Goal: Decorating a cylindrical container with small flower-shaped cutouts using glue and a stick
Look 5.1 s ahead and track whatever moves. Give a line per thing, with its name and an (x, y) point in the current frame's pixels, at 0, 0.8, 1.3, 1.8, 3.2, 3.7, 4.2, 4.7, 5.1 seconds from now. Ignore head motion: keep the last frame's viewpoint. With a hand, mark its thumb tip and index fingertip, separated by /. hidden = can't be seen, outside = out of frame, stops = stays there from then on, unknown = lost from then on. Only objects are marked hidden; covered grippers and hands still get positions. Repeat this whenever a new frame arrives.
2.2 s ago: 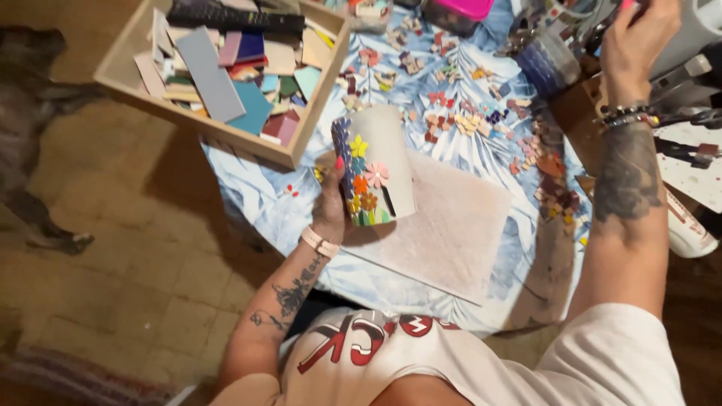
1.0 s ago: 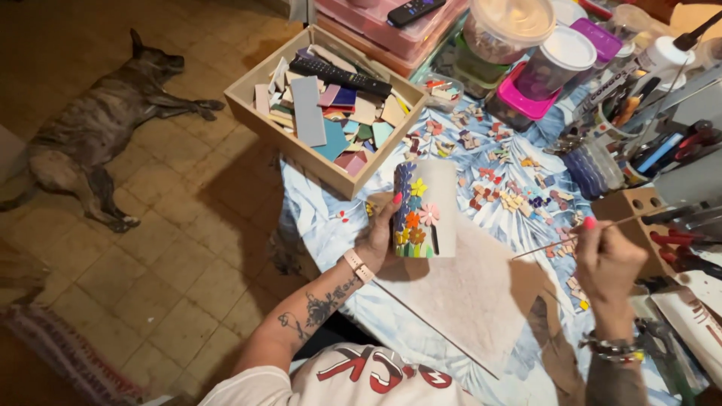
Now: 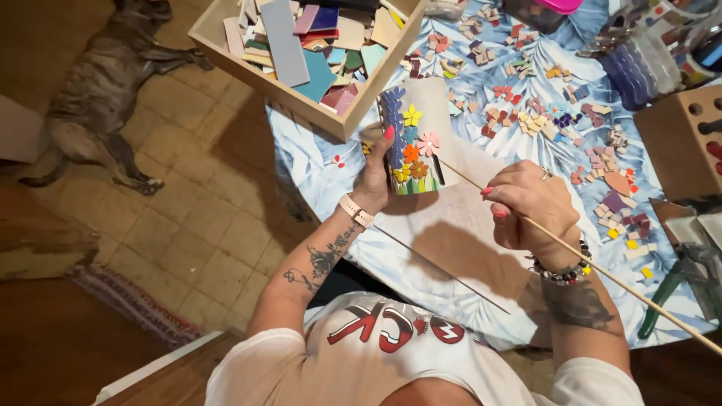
cylindrical container with flower mosaic: (416, 135) (418, 140) (418, 141) (417, 139) (405, 129) (407, 130) (423, 146) (432, 151) (433, 150)
long wooden skewer: (582, 256) (570, 263) (574, 266) (583, 246) (567, 222) (568, 215) (602, 179) (583, 259) (579, 264)
left hand: (389, 125)/(415, 120) (393, 126)/(419, 124) (393, 128)/(417, 126) (391, 133)/(416, 121) (372, 135)/(403, 119) (375, 136)/(400, 118) (395, 144)/(415, 129) (408, 140)/(426, 137) (409, 143)/(408, 132)
right hand: (494, 209)/(485, 197) (471, 206)/(467, 193) (471, 208)/(468, 198) (499, 213)/(487, 210) (523, 212)/(502, 200) (531, 204)/(508, 197) (587, 178)/(560, 174) (503, 222)/(490, 207) (493, 225)/(483, 211)

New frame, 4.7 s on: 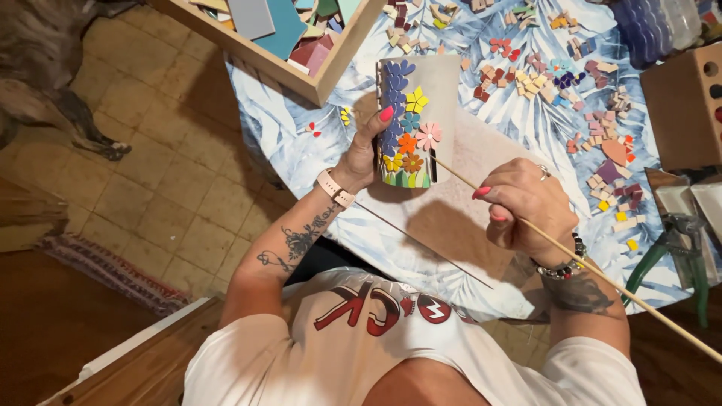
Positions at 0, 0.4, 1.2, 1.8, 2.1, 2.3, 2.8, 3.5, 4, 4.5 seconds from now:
cylindrical container with flower mosaic: (417, 121) (418, 121) (417, 120) (417, 127) (416, 127) (416, 127) (413, 120) (408, 113) (405, 112) (408, 119)
long wooden skewer: (581, 261) (576, 266) (581, 237) (567, 214) (567, 219) (566, 229) (581, 215) (560, 223) (573, 222) (470, 130)
left hand: (389, 109)/(411, 104) (390, 113)/(390, 98) (386, 112)/(403, 98) (376, 115)/(408, 101) (377, 114)/(406, 100) (376, 112)/(402, 101) (367, 111)/(398, 101) (355, 110)/(387, 102) (357, 109)/(394, 94) (370, 113)/(391, 104)
right hand: (494, 215)/(480, 194) (483, 218)/(472, 198) (527, 223)/(496, 207) (528, 200)/(503, 186) (521, 204)/(493, 190) (515, 212)/(488, 199) (532, 208)/(507, 204) (508, 210)/(478, 202) (536, 216)/(512, 212) (435, 176)/(440, 166)

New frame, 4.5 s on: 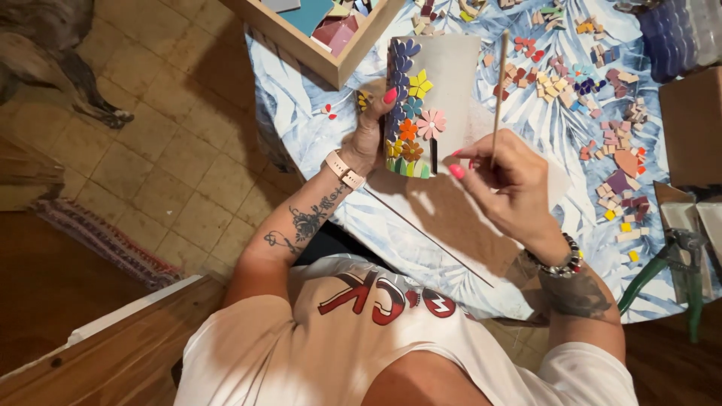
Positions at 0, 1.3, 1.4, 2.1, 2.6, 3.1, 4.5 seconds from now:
long wooden skewer: (498, 118) (449, 206) (453, 223) (442, 212) (442, 208) stops
right hand: (456, 163)/(462, 153) (435, 190)/(439, 159) (433, 199)/(432, 163) (428, 201)/(424, 155) stops

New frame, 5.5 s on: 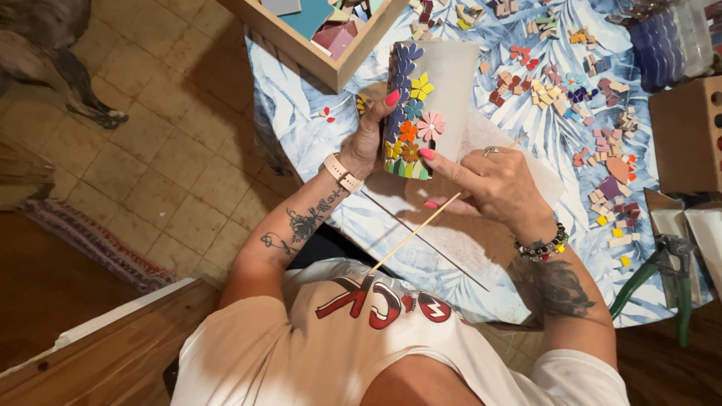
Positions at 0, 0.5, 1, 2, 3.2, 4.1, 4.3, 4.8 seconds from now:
cylindrical container with flower mosaic: (430, 108) (431, 105) (430, 104) (445, 108) (439, 124) stops
long wooden skewer: (446, 205) (678, 130) (683, 81) (621, 122) (606, 119) stops
left hand: (397, 94)/(420, 89) (372, 91)/(422, 76) (365, 85)/(420, 75) (373, 89)/(439, 86) (406, 109)/(430, 100) (409, 108)/(433, 103) (409, 109)/(431, 103) (410, 109)/(429, 98)
right hand: (433, 200)/(428, 156) outside/(704, 51) (634, 76)/(655, 74) (560, 92)/(554, 80) (541, 103)/(544, 99) (441, 175)/(452, 160) stops

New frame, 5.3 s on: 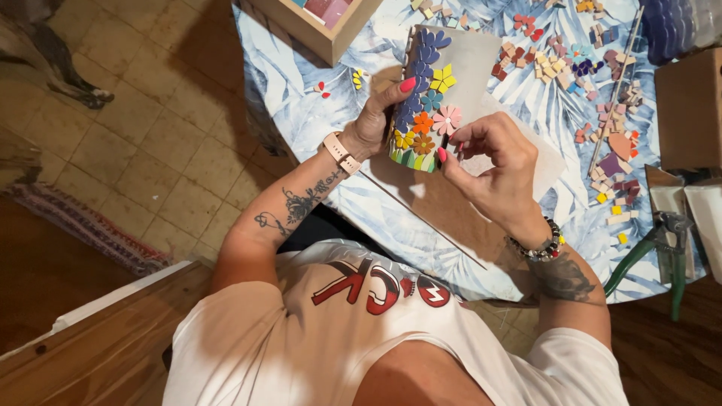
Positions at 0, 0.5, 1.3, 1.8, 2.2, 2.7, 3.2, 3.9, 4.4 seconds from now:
cylindrical container with flower mosaic: (442, 99) (442, 100) (442, 99) (439, 96) (440, 98) (440, 97) (440, 97) (452, 79) (461, 78)
left hand: (410, 87)/(431, 75) (411, 86)/(435, 79) (410, 85)/(435, 82) (406, 81)/(431, 75) (393, 72)/(427, 69) (393, 73)/(427, 67) (389, 70)/(433, 64) (381, 67)/(443, 59) (365, 67)/(434, 57)
right hand: (443, 147)/(457, 140) (445, 148)/(457, 140) (445, 149)/(457, 140) (526, 118)/(515, 118) (660, 74)/(650, 95) (647, 80)/(642, 94) (640, 70)/(631, 81) (550, 81)/(474, 78) (553, 60)/(507, 82)

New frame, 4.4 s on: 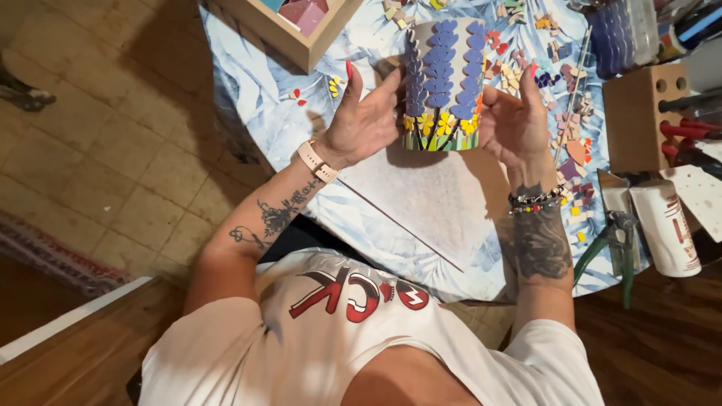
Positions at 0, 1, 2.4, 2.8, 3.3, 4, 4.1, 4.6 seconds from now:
cylindrical container with flower mosaic: (443, 85) (419, 99) stops
left hand: (350, 72)/(415, 64) (383, 80)/(410, 72) (387, 79)/(414, 75) stops
right hand: (529, 70)/(486, 90) (513, 134)/(473, 95) (503, 125)/(471, 90) (498, 126)/(469, 91) (493, 128)/(467, 94) stops

